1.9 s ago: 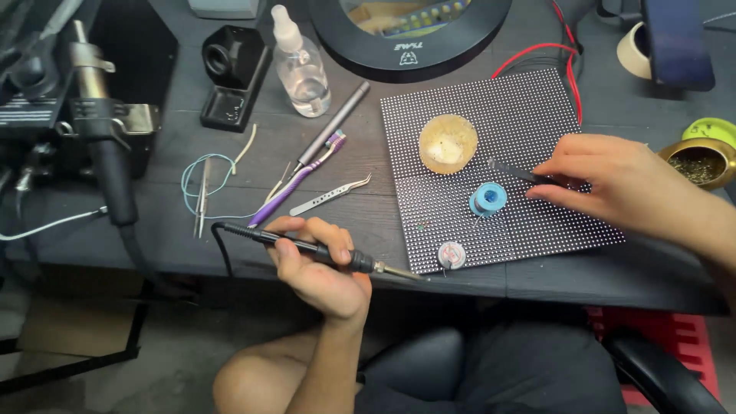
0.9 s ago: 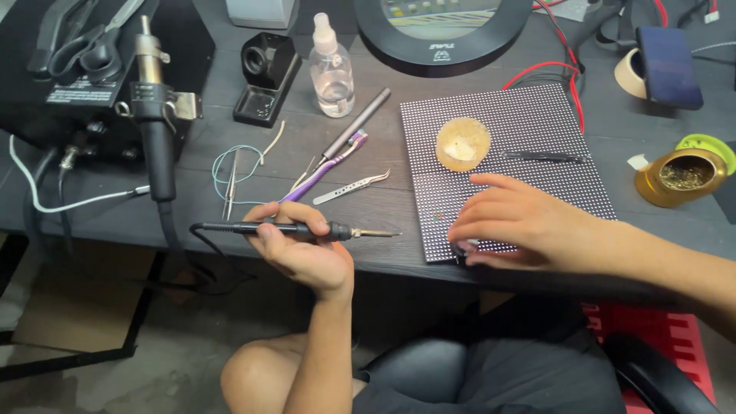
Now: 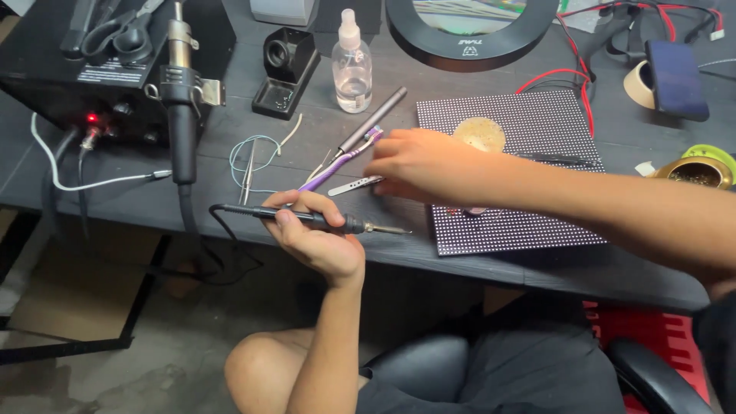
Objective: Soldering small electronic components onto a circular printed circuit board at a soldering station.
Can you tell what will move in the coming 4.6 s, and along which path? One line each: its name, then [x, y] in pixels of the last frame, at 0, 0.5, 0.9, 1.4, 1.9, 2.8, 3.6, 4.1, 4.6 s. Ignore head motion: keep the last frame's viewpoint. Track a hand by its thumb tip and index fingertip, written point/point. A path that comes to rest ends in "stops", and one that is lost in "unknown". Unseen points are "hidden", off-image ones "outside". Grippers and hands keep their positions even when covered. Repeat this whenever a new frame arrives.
black soldering iron: [320, 220] [317, 218] [322, 218] [327, 214] [322, 210] [319, 212] [320, 212] [325, 212] [329, 200]
black tweezers: [557, 160] [555, 158] [554, 157] [606, 191] [540, 196] [509, 186] [515, 191] [510, 184] [498, 179]
small round spool with white and red label: [474, 210] [474, 210] [474, 210] [474, 210] [474, 210] [474, 210] [474, 210] [461, 191] [459, 174]
blue solder wire spool: [510, 191] [510, 191] [510, 191] [510, 191] [510, 191] [510, 191] [510, 191] [516, 177] [511, 173]
left hand: [278, 212]/[290, 198] [276, 210]/[291, 195] [288, 212]/[303, 198] [293, 207]/[306, 193] [290, 203]/[304, 190] [285, 203]/[299, 189] [288, 203]/[302, 189] [289, 201]/[304, 186] [302, 192]/[313, 183]
right hand: [373, 191]/[375, 180] [496, 156]/[480, 152] [564, 165]/[564, 159] [611, 198]/[577, 184] [520, 206]/[511, 195] [488, 190]/[492, 183] [491, 192]/[494, 187] [484, 185]/[491, 180] [477, 184]/[479, 184]

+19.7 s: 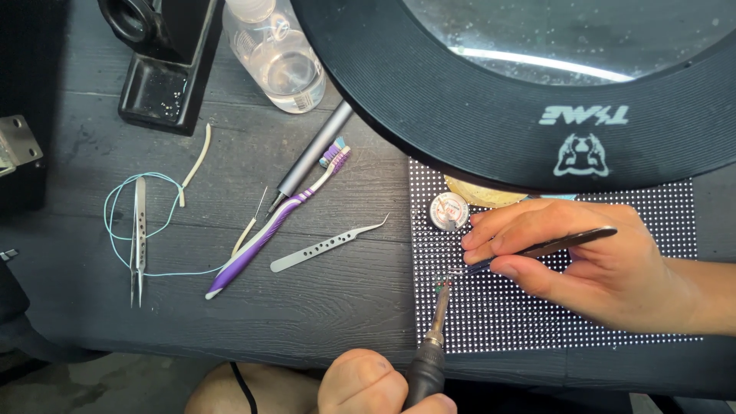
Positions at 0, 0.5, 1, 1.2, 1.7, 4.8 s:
black tweezers: [536, 248] [532, 253] [596, 260] outside [523, 226] [477, 185]
right hand: [505, 269]/[497, 252] [501, 271]/[493, 259] [581, 288]/[577, 276] outside outside/[731, 148] [453, 205]/[438, 187]

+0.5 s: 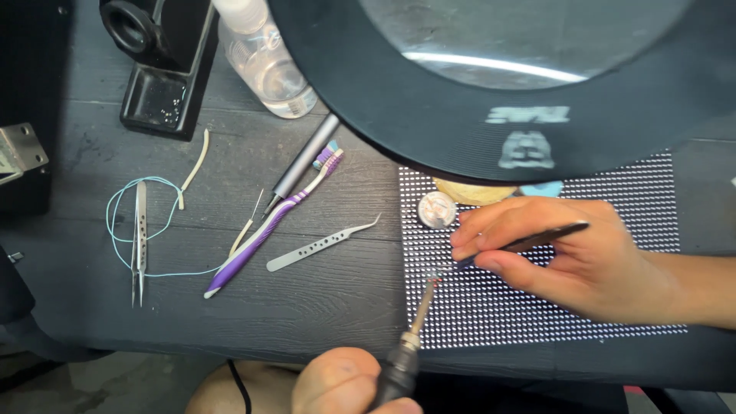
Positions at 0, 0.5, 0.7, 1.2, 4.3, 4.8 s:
black soldering iron: hidden [727, 398] outside outside hidden hidden
black tweezers: [517, 245] [575, 249] outside [510, 220] [465, 181] [458, 176]
right hand: [488, 263]/[480, 251] [560, 275]/[557, 265] outside [735, 165]/[713, 144] [442, 201]/[429, 184] [435, 195]/[422, 182]

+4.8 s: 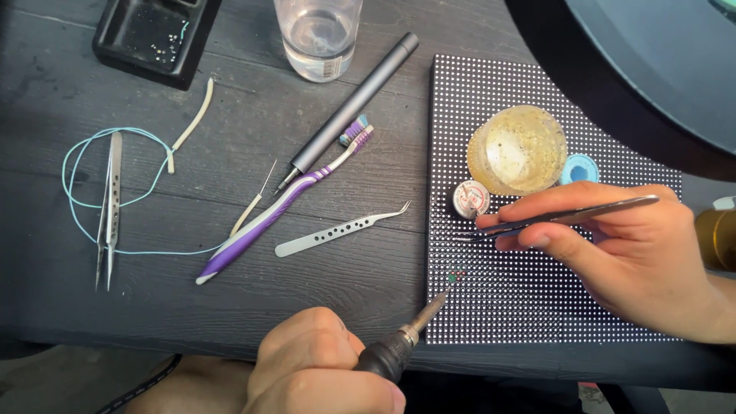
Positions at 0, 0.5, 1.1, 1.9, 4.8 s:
black tweezers: [558, 217] [569, 211] [568, 225] [577, 229] [543, 236]
right hand: [529, 235]/[504, 215] [545, 227]/[517, 222] [578, 211]/[535, 230] [574, 233]/[534, 233] [542, 251]/[514, 242]

